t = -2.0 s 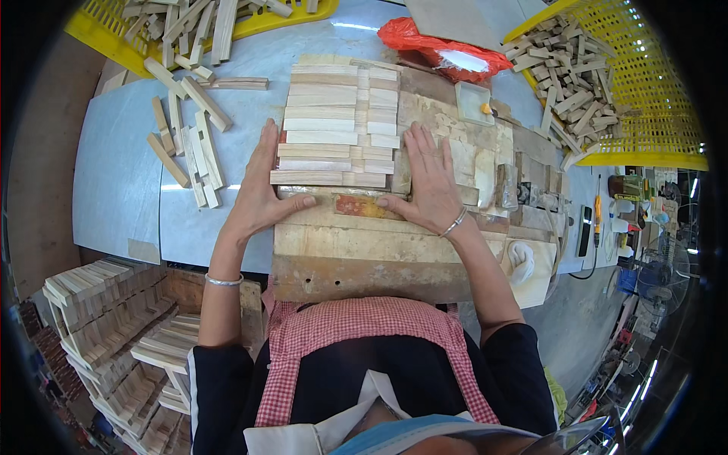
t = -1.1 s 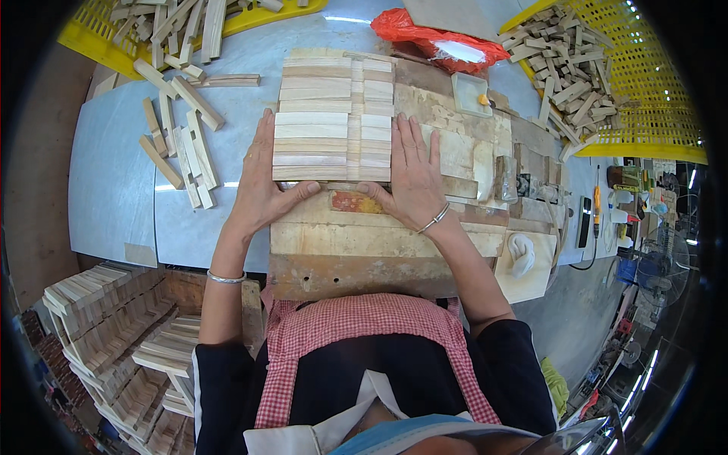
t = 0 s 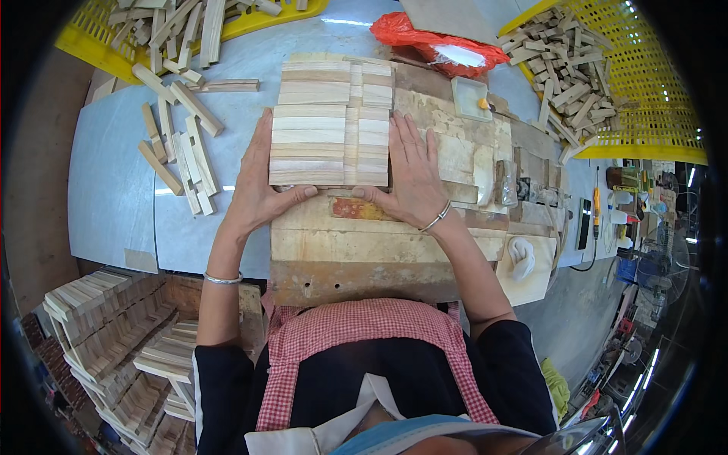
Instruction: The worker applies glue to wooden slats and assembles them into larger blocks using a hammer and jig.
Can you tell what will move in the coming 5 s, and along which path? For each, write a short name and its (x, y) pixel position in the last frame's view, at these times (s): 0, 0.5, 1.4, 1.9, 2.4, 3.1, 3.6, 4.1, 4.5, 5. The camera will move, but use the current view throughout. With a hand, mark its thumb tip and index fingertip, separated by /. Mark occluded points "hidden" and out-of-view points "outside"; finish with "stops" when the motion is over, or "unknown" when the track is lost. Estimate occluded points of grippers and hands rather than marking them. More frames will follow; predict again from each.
row of notched wooden slats: (332, 130) (333, 131) (336, 127) (336, 119) (334, 117) (335, 124) (330, 125) (359, 136) (341, 113) (322, 124)
left hand: (319, 193)/(274, 113) (322, 194)/(277, 112) (325, 193)/(278, 108) (290, 158)/(261, 98) (296, 94)/(279, 69) (332, 190)/(334, 140) (318, 187)/(325, 140) (352, 118)/(329, 75) (339, 102)/(320, 71) (314, 104)/(299, 71)
right hand: (355, 194)/(396, 121) (352, 192)/(397, 122) (354, 191)/(401, 119) (372, 168)/(417, 103) (364, 114)/(398, 75) (352, 72)/(352, 56) (346, 77)/(345, 63) (361, 83)/(358, 68) (357, 74)/(354, 58) (488, 122)/(490, 103)

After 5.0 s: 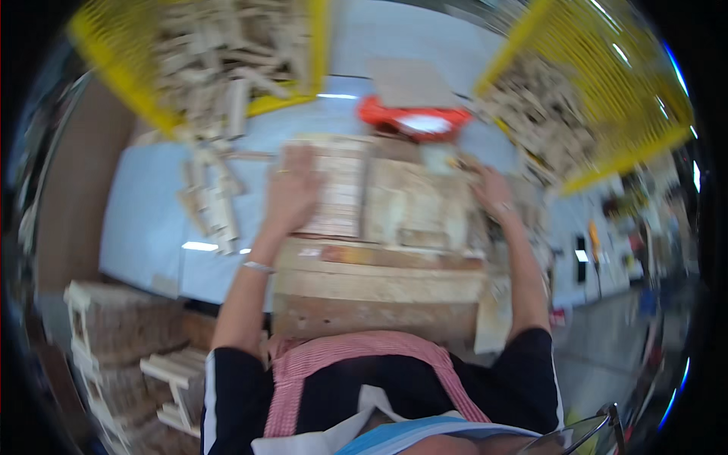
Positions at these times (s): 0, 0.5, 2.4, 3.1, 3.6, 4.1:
wooden-handled glue brush: (469, 165) (479, 166) (454, 119) (454, 120) (453, 120) (446, 121)
right hand: (474, 185)/(475, 168) (487, 176)/(484, 167) (446, 114)/(446, 124) (449, 113)/(444, 120) stops

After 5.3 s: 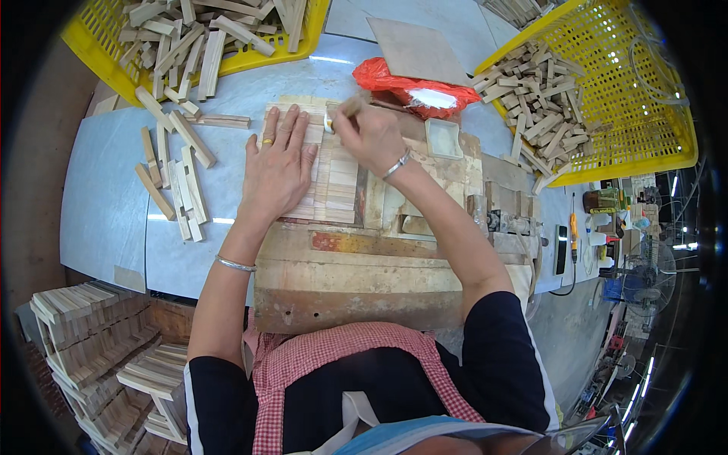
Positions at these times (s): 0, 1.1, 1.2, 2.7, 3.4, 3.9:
wooden-handled glue brush: (346, 111) hidden hidden (324, 75) (311, 99) (355, 71)
right hand: (333, 115)/(341, 112) (343, 139)/(340, 132) (331, 158)/(327, 151) (318, 82)/(327, 87) (306, 114)/(313, 115) (345, 67)/(352, 80)

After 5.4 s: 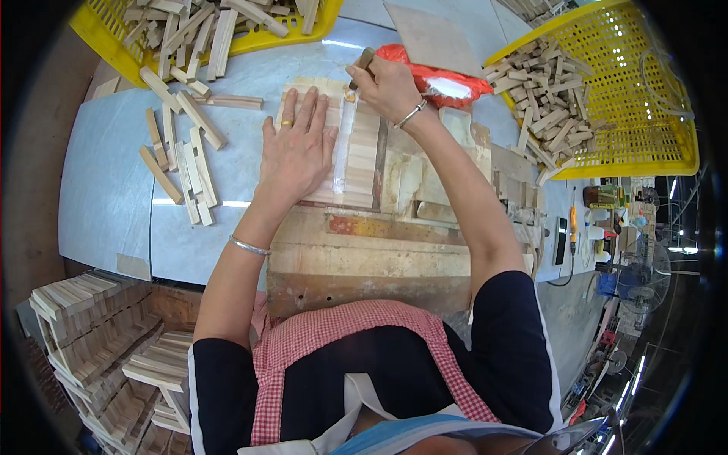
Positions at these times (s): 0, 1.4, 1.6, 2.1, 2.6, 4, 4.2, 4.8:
wooden-handled glue brush: (358, 73) (331, 104) (331, 67) (343, 63) (357, 57) (338, 202) (343, 125) (348, 160)
left hand: (328, 129)/(319, 97) (308, 116)/(301, 88) (308, 117)/(301, 89) (305, 125)/(301, 95) (325, 127)/(316, 95) stops
right hand: (349, 74)/(359, 76) (318, 125)/(329, 134) (323, 78)/(331, 86) (331, 76)/(333, 76) (350, 52)/(363, 63) (335, 204)/(338, 195) (333, 117)/(350, 134) (337, 155)/(351, 171)

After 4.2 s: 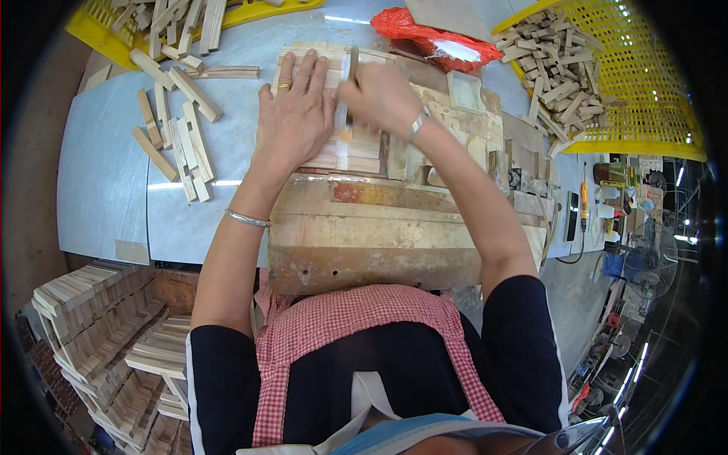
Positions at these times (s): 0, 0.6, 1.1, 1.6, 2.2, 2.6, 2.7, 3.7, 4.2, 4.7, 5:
wooden-handled glue brush: (350, 91) (357, 126) (357, 153) (373, 65) (370, 37) (490, 100) (471, 101) (494, 106) stops
white cloth: (515, 246) (515, 246) (515, 246) (515, 246) (515, 246) (515, 246) (515, 246) (512, 241) (514, 224) (501, 251) (507, 249)
left hand: (333, 90)/(321, 60) (332, 93)/(321, 60) (327, 90)/(319, 57) (325, 91)/(316, 58) (325, 93)/(317, 61) (312, 94)/(312, 63) (305, 93)/(302, 63) (309, 85)/(303, 56) stops
right hand: (340, 83)/(358, 101) (344, 121)/(360, 139) (347, 149)/(349, 146) (365, 66)/(360, 90) (369, 37)/(368, 48) (488, 91)/(480, 94) (477, 90)/(470, 95) (488, 237)/(510, 222) (497, 221)/(510, 202) (486, 249)/(491, 237) (493, 246)/(504, 234)

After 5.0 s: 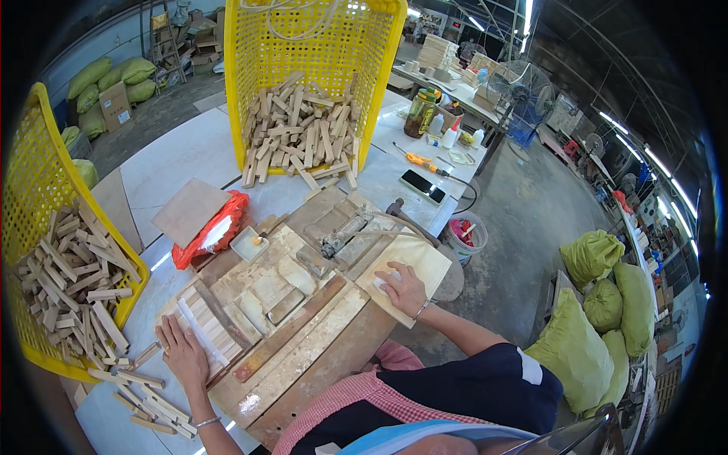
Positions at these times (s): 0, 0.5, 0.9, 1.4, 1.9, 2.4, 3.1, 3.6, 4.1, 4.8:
white cloth: (386, 282) (387, 283) (290, 274) (184, 281) (195, 310) (195, 322) (183, 288) (183, 284) (232, 356) (391, 272)
right hand: (383, 288)/(378, 275) (382, 292)/(376, 274) (295, 280)/(284, 270) (194, 283)/(180, 278) (203, 310)/(193, 306) (202, 321)/(191, 317) (187, 288)/(184, 291) (190, 290)/(183, 289) (241, 351)/(230, 358) (387, 280)/(381, 267)

